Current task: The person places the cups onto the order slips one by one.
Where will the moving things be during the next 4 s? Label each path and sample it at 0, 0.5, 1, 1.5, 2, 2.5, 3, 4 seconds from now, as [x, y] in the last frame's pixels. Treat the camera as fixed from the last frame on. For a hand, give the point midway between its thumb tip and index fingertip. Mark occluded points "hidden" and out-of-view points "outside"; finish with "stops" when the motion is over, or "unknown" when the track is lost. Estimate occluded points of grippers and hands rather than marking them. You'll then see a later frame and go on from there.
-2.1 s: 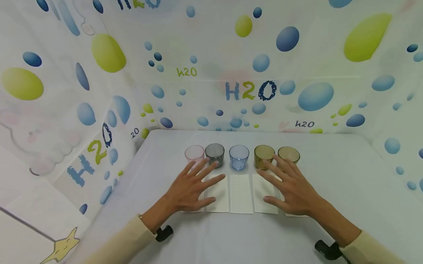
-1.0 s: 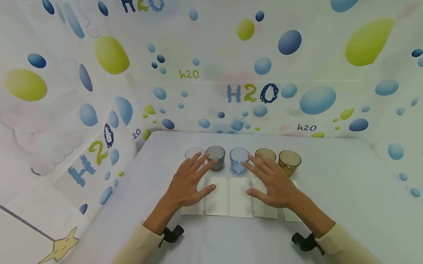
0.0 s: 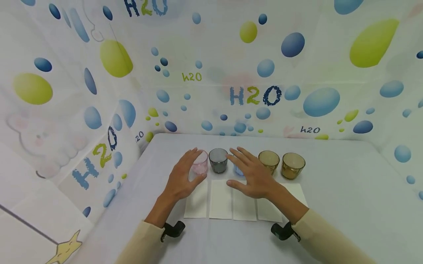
right hand: [222, 169] [211, 165] [203, 164] [199, 163] [196, 160] [195, 157] stops

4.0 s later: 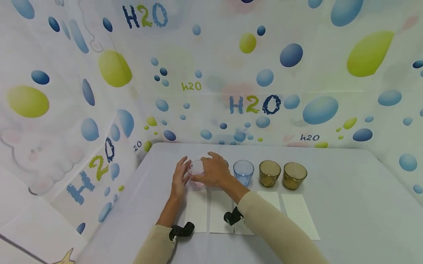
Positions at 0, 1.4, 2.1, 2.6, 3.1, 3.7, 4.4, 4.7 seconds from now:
pink glass cup: [196, 172] [194, 173] [198, 177] [198, 181] [199, 187] [197, 192] [196, 195] [196, 195]
left hand: [180, 161] [176, 164] [176, 169] [176, 172] [175, 173] [174, 173] [177, 176] [179, 177]
right hand: [192, 168] [186, 171] [190, 174] [191, 178] [192, 183] [190, 188] stops

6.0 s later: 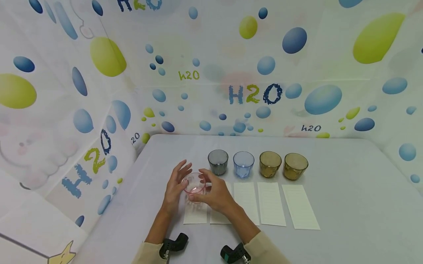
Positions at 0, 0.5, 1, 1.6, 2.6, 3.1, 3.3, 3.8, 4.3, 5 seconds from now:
left hand: [182, 171] [185, 173] [193, 178] [197, 182] stops
right hand: [189, 182] [198, 180] [208, 174] [214, 164] [213, 159] stops

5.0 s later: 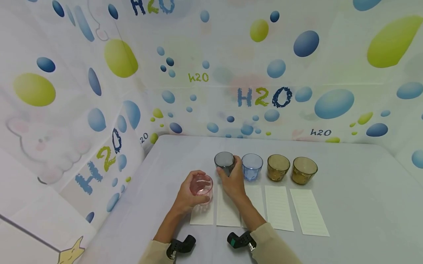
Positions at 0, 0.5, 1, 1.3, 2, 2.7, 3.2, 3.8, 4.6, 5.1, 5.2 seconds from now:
gray glass cup: [224, 164] [225, 163] [224, 163] [225, 163] [224, 160] [228, 162] [230, 164] [231, 167] [230, 174] [230, 176] [229, 177]
right hand: [221, 161] [222, 161] [222, 161] [222, 160] [222, 155] [225, 158] [227, 160] [228, 165] [227, 171] stops

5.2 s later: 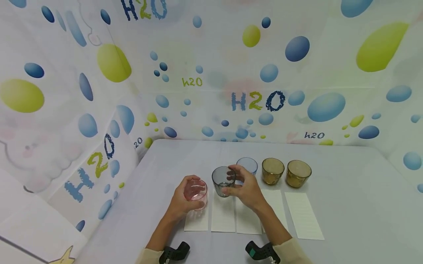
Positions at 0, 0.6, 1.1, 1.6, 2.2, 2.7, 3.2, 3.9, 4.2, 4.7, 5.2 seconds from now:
gray glass cup: [223, 181] [222, 186] [222, 189] [222, 191] stops
right hand: [220, 178] [219, 183] [219, 186] [219, 189] [218, 191] [218, 191] [220, 188] [226, 174] [231, 168] [235, 165] [237, 162]

